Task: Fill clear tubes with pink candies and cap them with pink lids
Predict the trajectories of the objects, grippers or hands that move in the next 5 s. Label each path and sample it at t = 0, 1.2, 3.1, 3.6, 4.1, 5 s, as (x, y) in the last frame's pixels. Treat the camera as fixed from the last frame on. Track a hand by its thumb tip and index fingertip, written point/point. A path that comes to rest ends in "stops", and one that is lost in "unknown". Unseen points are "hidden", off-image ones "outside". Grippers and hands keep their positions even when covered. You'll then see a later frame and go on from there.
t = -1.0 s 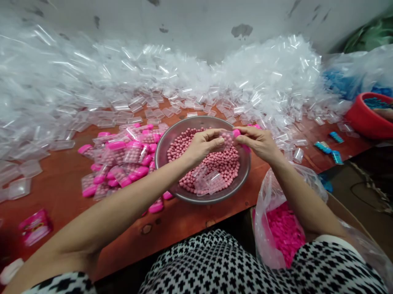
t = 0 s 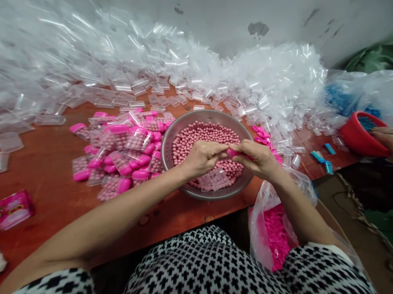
pink flip lid: hidden hidden hidden hidden (268, 139) (238, 143)
right hand: (233, 157)/(227, 152) (232, 141)/(229, 146) (233, 132)/(230, 134) (251, 131)/(243, 130) (267, 143)/(264, 144) (233, 143)/(238, 144)

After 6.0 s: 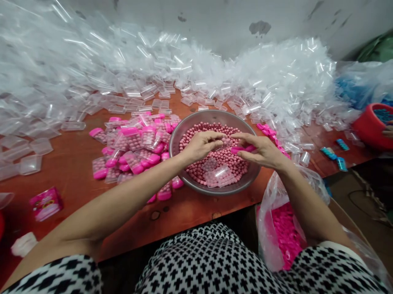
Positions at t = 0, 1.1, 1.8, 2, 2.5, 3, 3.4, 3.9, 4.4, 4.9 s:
clear plastic tube: (225, 142) (221, 142) (223, 135) (220, 138) (222, 142) (224, 142) (222, 146) (216, 135) (216, 136) (222, 144)
pink flip lid: (241, 149) (228, 138) (232, 134) (226, 139) (230, 140) (231, 138) (229, 145) (222, 130) (224, 130) (229, 138)
left hand: (225, 144)/(229, 141) (225, 145)/(229, 143) (221, 140)/(226, 136) (220, 139)/(224, 140) (224, 145)/(228, 143) (227, 145)/(228, 146) (226, 147)/(229, 148) (221, 133)/(222, 131) (220, 133)/(221, 129) (224, 141)/(227, 139)
right hand: (237, 153)/(230, 140) (230, 142)/(227, 132) (229, 139)/(226, 126) (228, 144)/(223, 131) (227, 145)/(234, 139) (228, 143)/(234, 144) (225, 149)/(236, 152) (230, 144)/(230, 131) (238, 145)/(234, 132) (234, 131)/(225, 137)

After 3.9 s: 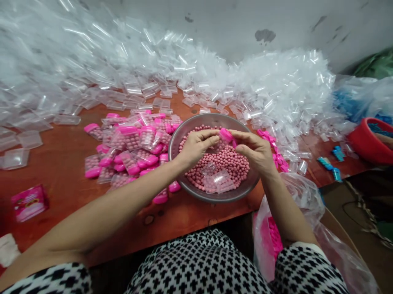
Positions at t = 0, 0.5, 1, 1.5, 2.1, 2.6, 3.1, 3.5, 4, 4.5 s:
clear plastic tube: (220, 140) (219, 141) (225, 150) (223, 149) hidden hidden hidden hidden hidden hidden
pink flip lid: (227, 136) (229, 136) (233, 145) (230, 143) hidden hidden hidden hidden hidden hidden
clear plastic tube: hidden hidden hidden hidden (212, 171) (226, 142) (213, 145) (236, 150) (240, 151) (238, 147)
pink flip lid: hidden hidden hidden hidden hidden hidden (278, 161) (276, 157) (277, 153) (264, 141)
left hand: (225, 139)/(225, 136) (225, 139)/(224, 134) (228, 148)/(230, 145) (227, 144)/(229, 141) (191, 143)/(197, 139) (228, 137)/(225, 135) (213, 145)/(211, 149) (240, 151)/(237, 151) (247, 156)/(244, 150) (243, 151)/(245, 145)
right hand: (234, 151)/(234, 137) (243, 153)/(238, 139) (239, 138)/(229, 143) (230, 133)/(222, 141) (215, 167)/(209, 166) (217, 148)/(228, 145) (277, 154)/(274, 151) (270, 163)/(275, 161) (272, 154)/(266, 150) (264, 140)/(259, 129)

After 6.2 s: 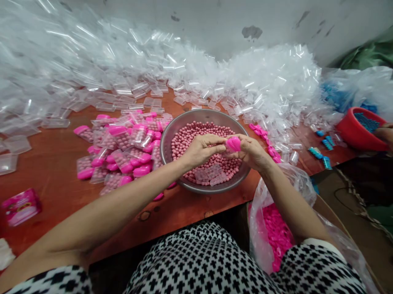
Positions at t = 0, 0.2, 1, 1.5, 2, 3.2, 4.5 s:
clear plastic tube: hidden hidden (217, 170) (204, 155) (208, 148) (228, 147) (209, 148)
pink flip lid: hidden hidden hidden hidden hidden (239, 132) (214, 140)
left hand: (230, 150)/(231, 147) (225, 148)/(228, 144) (155, 123)/(154, 114) (201, 152)/(205, 148) (206, 147)/(202, 153) (230, 150)/(231, 148) (216, 150)/(216, 153)
right hand: (240, 143)/(230, 143) (233, 142)/(225, 144) (217, 166)/(212, 159) (208, 158)/(203, 159) (261, 146)/(259, 143) (240, 147)/(241, 128) (215, 149)/(216, 150)

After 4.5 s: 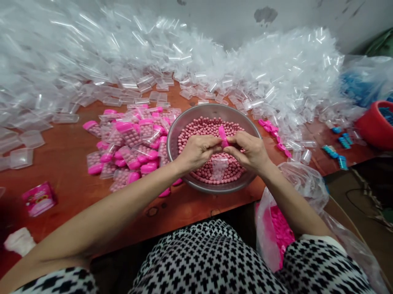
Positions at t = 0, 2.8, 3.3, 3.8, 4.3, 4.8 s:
clear plastic tube: hidden (219, 144) (243, 144) (242, 146) (228, 146) (225, 146)
pink flip lid: hidden (284, 147) (277, 141) (252, 146) (241, 156) (233, 147)
left hand: (225, 148)/(225, 151) (217, 144)/(213, 149) (245, 148)/(242, 145) (247, 152)/(244, 152) (227, 149)/(229, 149) (229, 149)/(231, 151)
right hand: (225, 147)/(225, 148) (287, 151)/(285, 149) (275, 143)/(274, 141) (252, 150)/(248, 144) (240, 161)/(232, 154) (229, 148)/(229, 141)

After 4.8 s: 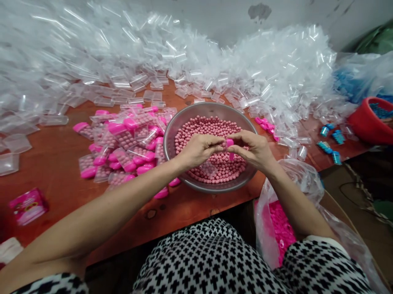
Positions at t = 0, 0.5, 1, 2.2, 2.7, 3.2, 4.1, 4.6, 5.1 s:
clear plastic tube: (222, 145) (219, 146) (221, 139) (162, 118) hidden hidden hidden hidden hidden
pink flip lid: (230, 146) (226, 145) (230, 136) (173, 116) hidden hidden hidden hidden hidden
clear plastic tube: (208, 168) (208, 168) (208, 168) (208, 168) (217, 147) (224, 146) (238, 143) (234, 142) (229, 140)
pink flip lid: hidden hidden hidden hidden hidden (270, 128) (267, 137) (257, 138) (256, 134)
left hand: (226, 149)/(228, 150) (226, 147)/(229, 146) (225, 138)/(225, 135) (179, 119)/(178, 114) (220, 147)/(216, 150) unknown
right hand: (227, 148)/(226, 141) (226, 150)/(222, 142) (239, 143)/(233, 131) (212, 166)/(209, 155) (213, 152)/(213, 151) (270, 130)/(266, 128) (267, 134)/(269, 134) (255, 138)/(258, 128) (255, 137)/(255, 126)

